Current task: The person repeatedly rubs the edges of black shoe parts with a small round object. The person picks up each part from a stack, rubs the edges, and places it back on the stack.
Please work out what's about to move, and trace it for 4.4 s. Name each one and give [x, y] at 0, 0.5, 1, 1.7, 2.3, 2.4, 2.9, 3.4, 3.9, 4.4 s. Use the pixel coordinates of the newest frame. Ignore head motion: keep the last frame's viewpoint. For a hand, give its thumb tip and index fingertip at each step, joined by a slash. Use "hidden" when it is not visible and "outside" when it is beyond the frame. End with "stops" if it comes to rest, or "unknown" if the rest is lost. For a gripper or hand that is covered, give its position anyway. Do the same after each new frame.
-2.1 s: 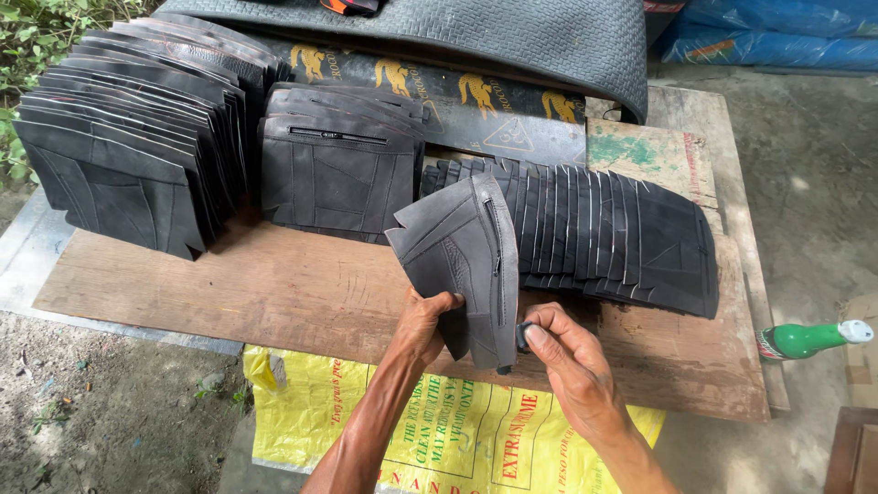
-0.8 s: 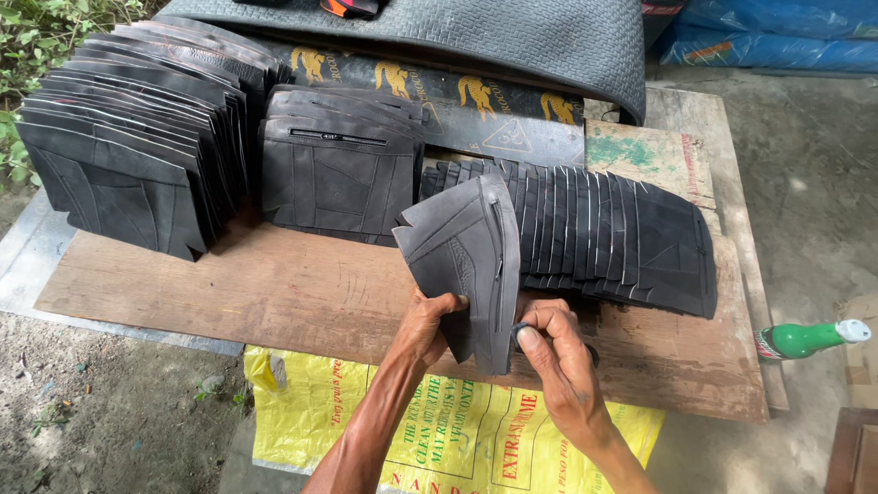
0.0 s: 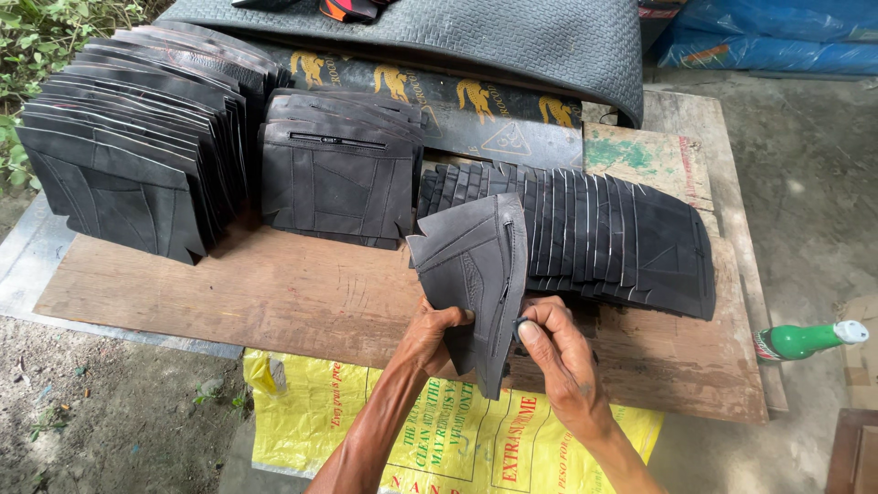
black leather zipper panel with curved seams: [476, 281] [482, 290] [486, 299] [493, 313] [496, 334] [497, 338] [496, 336] [499, 335] [497, 330] [492, 313]
small round black applicator: [521, 328] [536, 302] [538, 304] [549, 296] [565, 285] [567, 282] [567, 284] [570, 284] [562, 294] [550, 304]
left hand: [468, 316]/[471, 290] [470, 322]/[473, 293] [472, 330]/[481, 303] [474, 348]/[486, 320] [471, 368]/[481, 332] [468, 373]/[482, 333] [472, 369]/[485, 331] [473, 368]/[484, 331] [473, 360]/[483, 323] [479, 345]/[488, 317]
right hand: [526, 325]/[518, 329] [538, 306]/[530, 312] [542, 302]/[533, 308] [552, 296]/[542, 302] [568, 286]/[558, 283] [574, 284]/[564, 279] [573, 287]/[561, 281] [576, 289]/[564, 283] [570, 296]/[559, 289] [555, 308]/[546, 304]

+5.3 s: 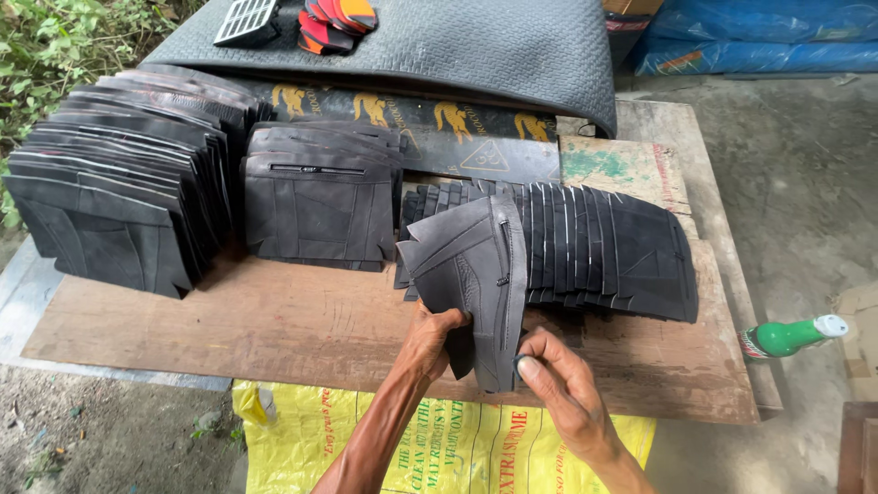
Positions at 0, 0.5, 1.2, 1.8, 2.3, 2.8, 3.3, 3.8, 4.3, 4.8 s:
black leather zipper panel with curved seams: [475, 281] [608, 218] [651, 262] [661, 260] stops
black leather zipper panel with straight seams: [317, 210] [317, 210] [317, 210] [317, 210] [317, 210] [305, 214] [314, 215] [310, 270] [314, 285] [393, 288]
small round black applicator: [521, 364] [535, 381] [524, 385] [514, 389] [564, 367] [563, 371] [565, 370] [566, 372] [568, 375] [529, 367]
left hand: [466, 318]/[460, 294] [581, 234]/[577, 201] [629, 255]/[609, 233] [565, 232]/[559, 198] [290, 249]/[232, 225] [289, 251]/[237, 223] [259, 253]/[245, 248] [300, 290]/[266, 277] [335, 308]/[314, 293] [392, 325]/[381, 285]
right hand: [526, 366]/[521, 373] [540, 381]/[541, 385] [519, 397]/[520, 382] [519, 392]/[526, 386] [570, 369]/[573, 364] [575, 375]/[572, 360] [573, 377]/[567, 367] [571, 377]/[575, 365] [572, 377]/[573, 368] [539, 371]/[528, 367]

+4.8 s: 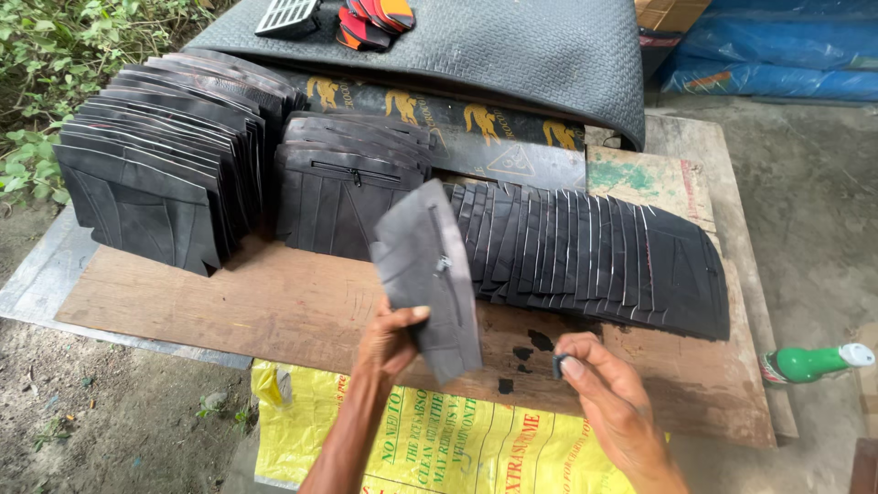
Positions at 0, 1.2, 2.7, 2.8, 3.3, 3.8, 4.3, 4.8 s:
black leather zipper panel with straight seams: [428, 279] [490, 293] [505, 363] [507, 369] [510, 372] [508, 365] [500, 316] [489, 300]
small round black applicator: [561, 364] [531, 369] [573, 312] [579, 309] [585, 305] [567, 328] [536, 363] [530, 380]
left hand: [425, 314]/[413, 276] [483, 326]/[482, 291] [488, 382]/[504, 343] [488, 387]/[504, 347] [486, 391]/[507, 349] [490, 384]/[504, 344] [490, 350]/[498, 311] [483, 336]/[485, 304]
right hand: [572, 368]/[559, 363] [537, 372]/[534, 372] [578, 315]/[568, 313] [586, 313]/[577, 307] [595, 308]/[584, 296] [575, 328]/[564, 326] [542, 365]/[534, 368] [534, 385]/[534, 388]

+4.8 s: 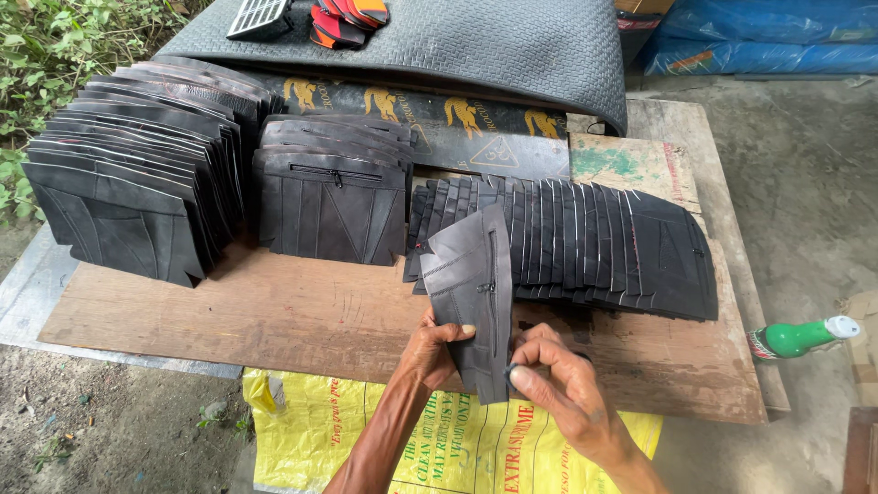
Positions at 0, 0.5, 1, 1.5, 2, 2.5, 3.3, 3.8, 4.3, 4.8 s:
black leather zipper panel with straight seams: [473, 295] [511, 362] [525, 367] [665, 238] [667, 266] [669, 252] stops
small round black applicator: [513, 373] [591, 312] [612, 320] [637, 409] [621, 416] [596, 388] [419, 170] [409, 203] [434, 157] [392, 105]
left hand: [468, 332]/[471, 300] [480, 392]/[508, 352] [490, 388]/[515, 349] [645, 239]/[651, 198] [642, 264]/[625, 241] [508, 235]/[501, 212] [347, 104]/[336, 104] [373, 129]/[353, 124] [363, 96]/[345, 113] [311, 238]/[298, 224]
right hand: [517, 378]/[518, 381] [604, 315]/[591, 301] [621, 326]/[613, 319] [644, 416]/[637, 411] [627, 418]/[624, 418] [600, 393]/[600, 389] [422, 169]/[421, 170] [412, 206]/[414, 200] [436, 161]/[445, 150] [392, 99]/[398, 102]

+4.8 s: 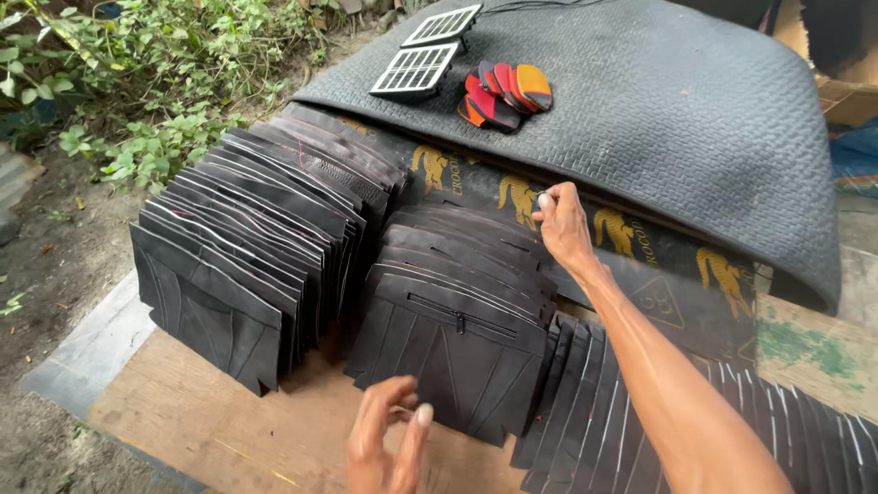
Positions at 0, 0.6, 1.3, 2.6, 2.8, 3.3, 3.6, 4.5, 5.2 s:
small round black applicator: [542, 199] [538, 207] [613, 226] [631, 300] [642, 300] [656, 307] [674, 323] [644, 298] [653, 303]
thick bundle of black zipper panels: [450, 350] [458, 341] [410, 380] [290, 442] stops
medium bundle of black zipper panels: [464, 250] [464, 250] [464, 250] [467, 300] [467, 299] [505, 157] [438, 370] [390, 470] [390, 470]
thin bundle of black zipper panels: hidden hidden hidden hidden hidden [559, 317] [559, 317] [559, 317] [523, 277]
left hand: [426, 402]/[412, 373] [460, 343]/[473, 252] [395, 376]/[368, 275] [447, 276]/[468, 222] [446, 284]/[453, 237] [484, 184]/[475, 115] [416, 383]/[383, 295] [519, 229]/[500, 181] [494, 265]/[520, 236]
right hand: [544, 194]/[548, 195] [540, 202]/[546, 205] [618, 221]/[620, 219] [634, 299]/[632, 292] [645, 300]/[643, 294] [662, 305]/[660, 299] [679, 320]/[676, 315] [645, 297]/[638, 287] [657, 300]/[649, 292]

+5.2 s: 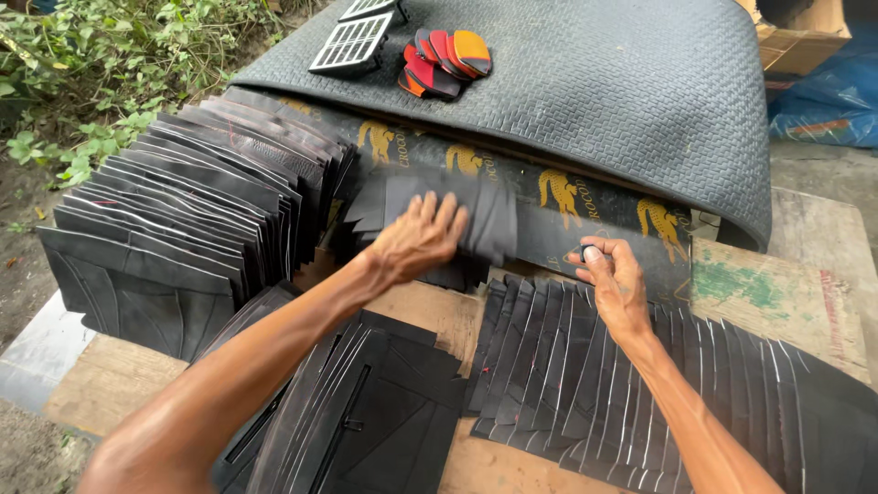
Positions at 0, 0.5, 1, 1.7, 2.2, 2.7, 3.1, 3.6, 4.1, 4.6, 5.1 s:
small round black applicator: [590, 252] [582, 252] [594, 262] [592, 277] [696, 295] [756, 314] [768, 323] [860, 384] [621, 399] [628, 444] outside
thin bundle of black zipper panels: [432, 226] [426, 239] [442, 202] [392, 392] [423, 408] [423, 408] [423, 408] [423, 408] [423, 408] [416, 419] outside
left hand: [439, 232]/[460, 201] [429, 233]/[440, 182] [433, 210]/[440, 171] [376, 388]/[324, 322] [572, 345]/[569, 283] [680, 345]/[646, 302] [666, 350]/[657, 305] [474, 429]/[454, 379] [431, 482]/[417, 443] [476, 359]/[453, 336] outside/[362, 483]
right hand: [592, 249]/[587, 243] [585, 250]/[580, 244] [596, 262]/[598, 255] [594, 276]/[601, 270] [699, 295]/[704, 291] [765, 311]/[771, 307] [770, 326]/[781, 323] [867, 386]/[863, 379] [629, 404]/[618, 386] [635, 448]/[623, 429] outside/[698, 479]

